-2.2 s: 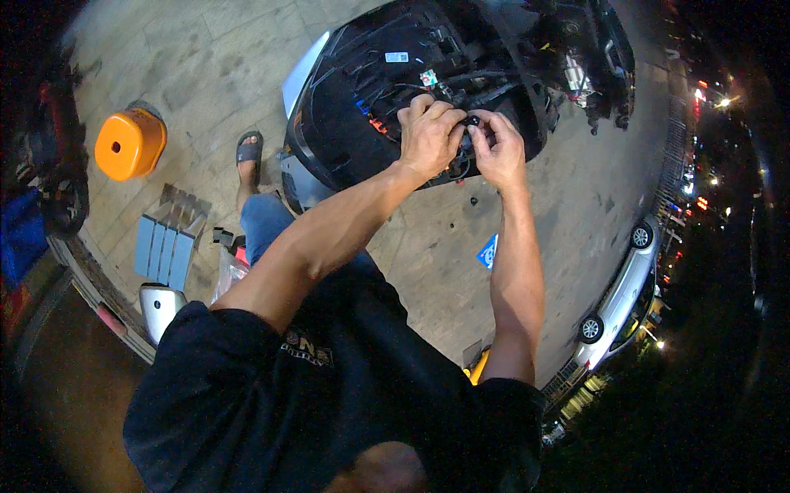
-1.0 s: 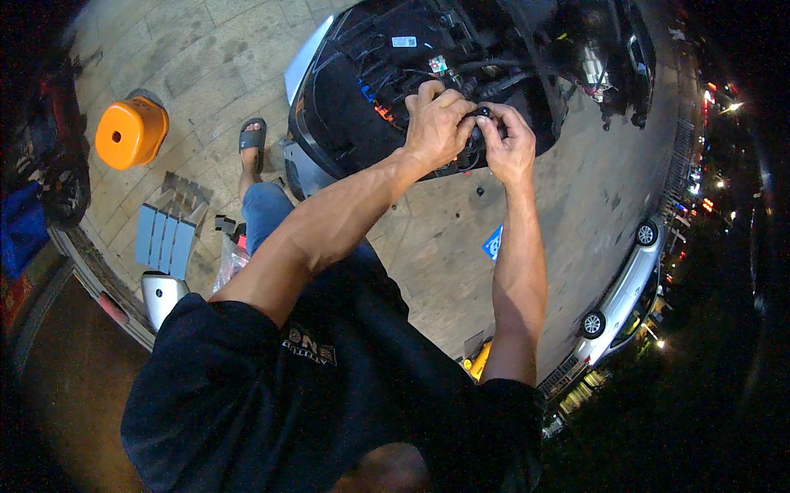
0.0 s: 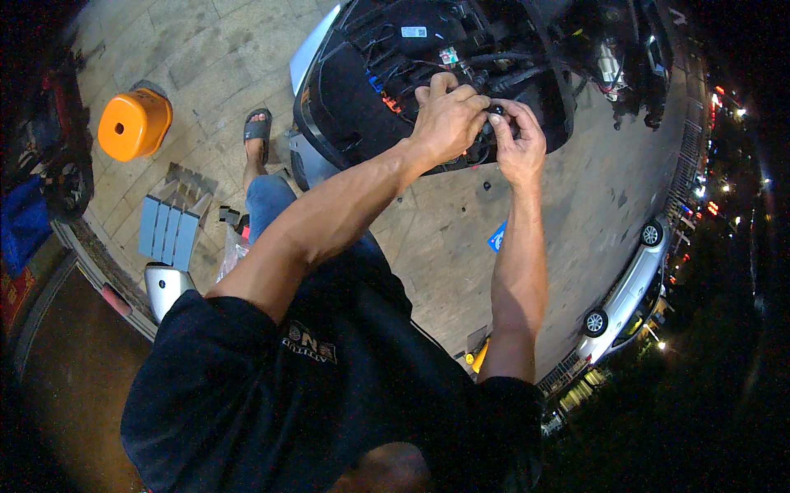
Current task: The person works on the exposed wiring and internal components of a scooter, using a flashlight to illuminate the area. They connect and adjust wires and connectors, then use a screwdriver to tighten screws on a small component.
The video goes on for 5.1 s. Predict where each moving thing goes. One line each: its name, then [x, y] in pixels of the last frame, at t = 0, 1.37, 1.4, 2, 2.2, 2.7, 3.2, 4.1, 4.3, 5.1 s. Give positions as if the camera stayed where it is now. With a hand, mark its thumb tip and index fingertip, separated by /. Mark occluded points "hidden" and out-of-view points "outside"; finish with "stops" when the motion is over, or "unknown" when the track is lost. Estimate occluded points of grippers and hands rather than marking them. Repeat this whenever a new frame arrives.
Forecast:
small black plastic connector: [495, 110] [478, 120] [477, 118] [448, 109] [449, 107] hidden hidden [452, 104] stops
left hand: [482, 117]/[487, 103] [470, 108]/[464, 103] [467, 105]/[462, 101] [443, 89]/[442, 105] [449, 87]/[438, 93] [475, 70]/[450, 71] [466, 85]/[448, 71] [444, 125]/[439, 109] [450, 116]/[452, 113] [446, 92]/[442, 111]
right hand: [493, 116]/[496, 100] [471, 121]/[477, 100] [470, 121]/[477, 100] [453, 113]/[461, 98] [456, 121]/[468, 104] [429, 147]/[443, 137] [411, 122]/[428, 110] [456, 111]/[459, 100] [457, 111]/[460, 104] [456, 111]/[453, 103]

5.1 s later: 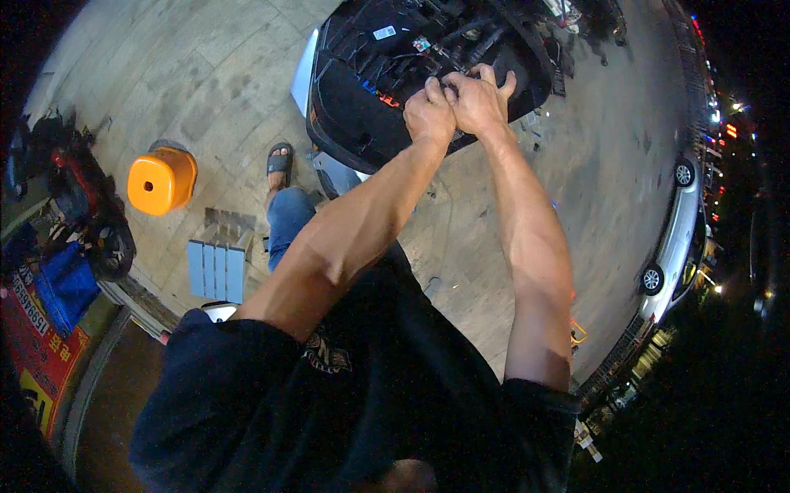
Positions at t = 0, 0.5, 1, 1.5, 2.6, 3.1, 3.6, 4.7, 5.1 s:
left hand: [433, 78]/[438, 96] [442, 82]/[450, 103] [445, 80]/[446, 101] [442, 81]/[445, 105] [439, 135]/[425, 105] [450, 135]/[428, 100] [457, 125]/[442, 103] stops
right hand: [448, 92]/[444, 86] [449, 88]/[449, 87] [450, 89]/[448, 83] [451, 89]/[451, 88] [452, 86]/[458, 76] [453, 91]/[460, 88] [448, 87]/[455, 89] [450, 95]/[446, 81] [443, 80]/[449, 76]

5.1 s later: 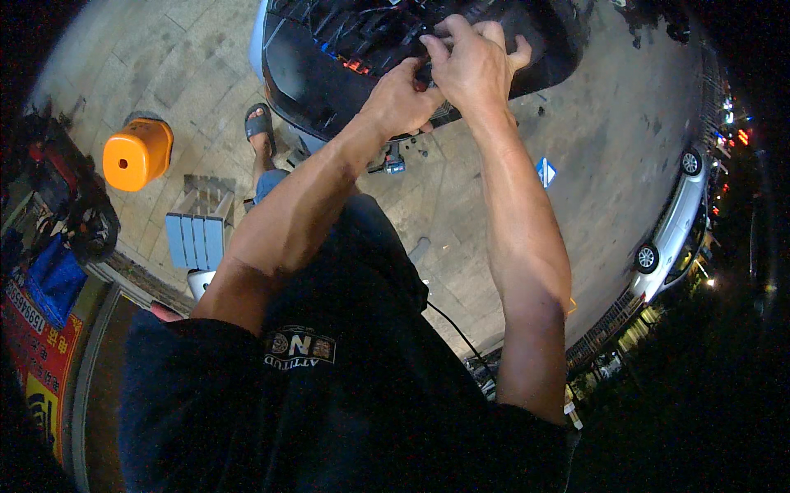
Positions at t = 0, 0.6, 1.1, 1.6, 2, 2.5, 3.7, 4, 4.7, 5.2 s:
left hand: [444, 93]/[426, 68] [440, 95]/[434, 77] [449, 104]/[434, 77] [441, 94]/[426, 77] [419, 48]/[403, 51] [425, 31]/[406, 35] [362, 14]/[376, 33] [369, 6]/[384, 28] [404, 3]/[408, 22] outside/[402, 27]
right hand: [429, 39]/[438, 35] [424, 49]/[431, 47] [425, 50]/[427, 50] [428, 59]/[434, 52] [431, 59]/[424, 49] [424, 59]/[426, 35] [430, 50]/[428, 31] [478, 56]/[472, 38] [381, 199]/[378, 187] [366, 211]/[362, 205]

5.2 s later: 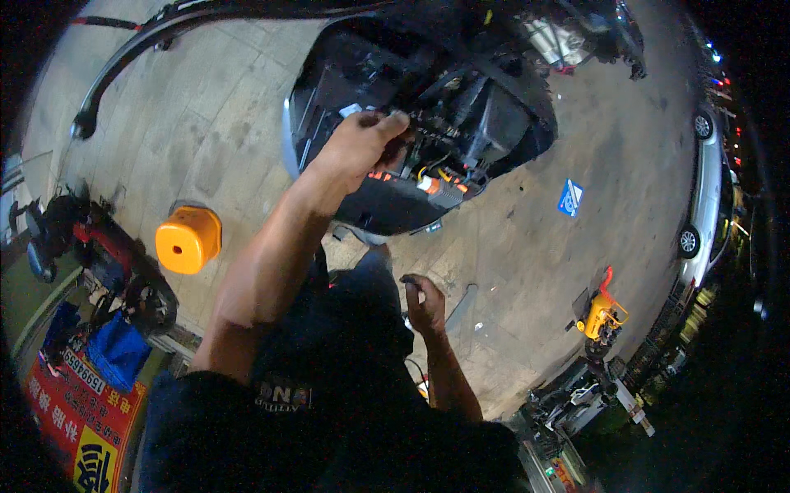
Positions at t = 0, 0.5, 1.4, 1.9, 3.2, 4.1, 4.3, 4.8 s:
left hand: [401, 111]/[408, 136] [387, 113]/[394, 138] [380, 111]/[379, 137] [383, 104]/[380, 135] [431, 92]/[415, 104] [436, 116]/[427, 120] [457, 169]/[450, 149] [474, 181]/[446, 149]
right hand: [412, 283]/[407, 278] [436, 254]/[440, 239] [460, 235]/[470, 213] [477, 170]/[472, 153] [446, 130]/[451, 122] [450, 142]/[455, 131] [444, 136]/[455, 128] [449, 134]/[451, 103]

